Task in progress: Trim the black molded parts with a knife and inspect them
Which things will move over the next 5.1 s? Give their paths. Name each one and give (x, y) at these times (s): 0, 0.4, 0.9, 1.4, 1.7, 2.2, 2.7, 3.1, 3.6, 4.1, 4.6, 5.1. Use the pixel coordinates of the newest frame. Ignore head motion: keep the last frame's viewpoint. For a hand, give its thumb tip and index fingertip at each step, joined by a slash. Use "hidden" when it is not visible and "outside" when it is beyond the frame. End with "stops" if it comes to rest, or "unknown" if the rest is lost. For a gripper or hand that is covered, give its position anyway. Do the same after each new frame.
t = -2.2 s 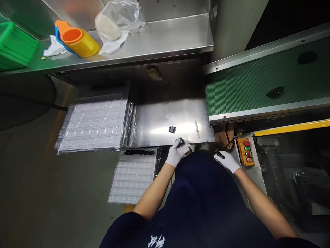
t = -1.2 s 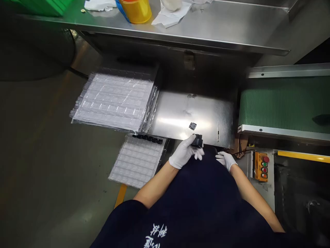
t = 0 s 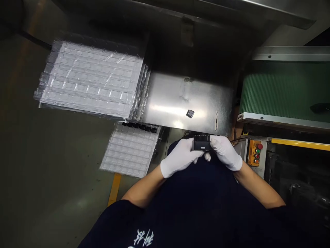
black molded plastic part: (202, 143) (196, 142) (201, 143) (201, 146) (197, 146) (198, 144) (196, 146) (197, 145) (203, 156) (211, 156) (205, 149) (202, 147)
left hand: (206, 151)/(206, 154) (203, 147)/(199, 158) (207, 151)/(202, 160) (201, 157)/(196, 161) (199, 156)/(190, 160) (205, 153)/(198, 158) (205, 152)/(197, 161) (201, 151)/(196, 159) (198, 152)/(196, 157) (199, 143)/(199, 151) (205, 140)/(193, 154) (200, 138)/(192, 149)
right hand: (209, 139)/(205, 153) (202, 163)/(214, 160) (208, 152)/(221, 157) (202, 156)/(209, 158) (200, 155)/(207, 158) (199, 162)/(206, 161) (192, 160)/(208, 161) (197, 151)/(198, 152) (194, 165)/(195, 149) (206, 159)/(208, 151) (208, 147)/(203, 136) (205, 145)/(198, 139)

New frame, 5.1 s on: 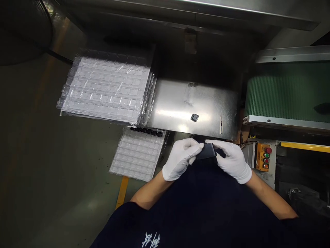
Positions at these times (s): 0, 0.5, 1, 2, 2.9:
black molded plastic part: (207, 152) (199, 151) (210, 150) (216, 151) (232, 141)
left hand: (204, 143)/(197, 154) (197, 138)/(196, 151) (200, 138)/(192, 150) (210, 145)/(222, 139) (228, 130)/(225, 142)
right hand: (210, 149)/(203, 143) (207, 149)/(198, 145) (204, 149)/(201, 142) (222, 151)/(207, 160) (234, 140)/(228, 141)

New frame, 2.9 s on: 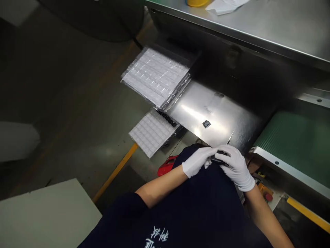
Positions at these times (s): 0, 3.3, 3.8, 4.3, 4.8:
black molded plastic part: (206, 124) (206, 124) (211, 133) (218, 146) (230, 169)
left hand: (219, 147)/(213, 156) (185, 129)/(182, 131) unknown
right hand: (222, 159)/(215, 156) (199, 144)/(198, 148) (222, 168)/(222, 166) (231, 174)/(230, 171) (230, 173)/(224, 169)

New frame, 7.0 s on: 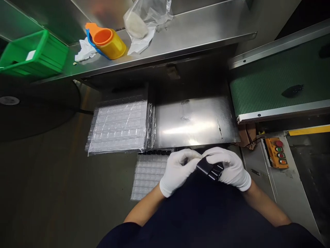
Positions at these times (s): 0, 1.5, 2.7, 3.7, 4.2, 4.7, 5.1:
black molded plastic part: (209, 169) (224, 161) (199, 142) (185, 146) (186, 147) (184, 145) (189, 144)
left hand: (201, 159)/(201, 162) (222, 154)/(214, 164) (200, 138)/(192, 148) (185, 135)/(180, 146) (187, 139)/(180, 148) (181, 134)/(178, 146) (182, 133)/(184, 146)
right hand: (206, 173)/(206, 163) (225, 155)/(218, 157) (194, 143)/(207, 148) (194, 132)/(193, 146) (186, 137)/(194, 148) (194, 132)/(190, 143) (193, 141)/(188, 141)

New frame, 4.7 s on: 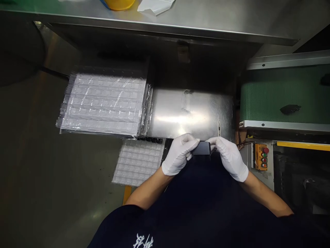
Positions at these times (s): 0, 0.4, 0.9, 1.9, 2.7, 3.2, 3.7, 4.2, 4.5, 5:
black molded plastic part: (202, 149) (209, 151) (211, 151) (213, 153) (210, 154) (217, 157) (217, 157) (217, 156) (217, 156) (220, 151)
left hand: (201, 138)/(191, 148) (203, 138)/(198, 149) (211, 141)/(201, 151) (213, 143)/(202, 153) (208, 142)/(204, 153) (211, 145)/(209, 154) (212, 145)/(209, 155) (217, 145)/(207, 156) (218, 144)/(208, 155) (221, 140)/(209, 152)
right hand: (215, 138)/(204, 147) (213, 148)/(204, 145) (216, 148)/(210, 147) (226, 141)/(212, 146) (240, 154)/(233, 159) (219, 156)/(218, 150) (221, 155)/(217, 151) (220, 153)/(215, 153) (220, 153)/(215, 151) (219, 150)/(217, 141)

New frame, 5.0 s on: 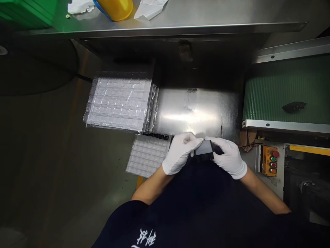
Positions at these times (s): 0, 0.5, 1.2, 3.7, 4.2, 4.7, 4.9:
black molded plastic part: (204, 149) (218, 147) (239, 158) hidden hidden hidden hidden
left hand: (204, 138)/(194, 149) (211, 133)/(204, 152) (250, 177)/(248, 148) unknown
right hand: (207, 149)/(203, 139) (210, 151)/(209, 141) (246, 160)/(229, 161) (167, 21)/(180, 37) (180, 103)/(184, 107) outside outside

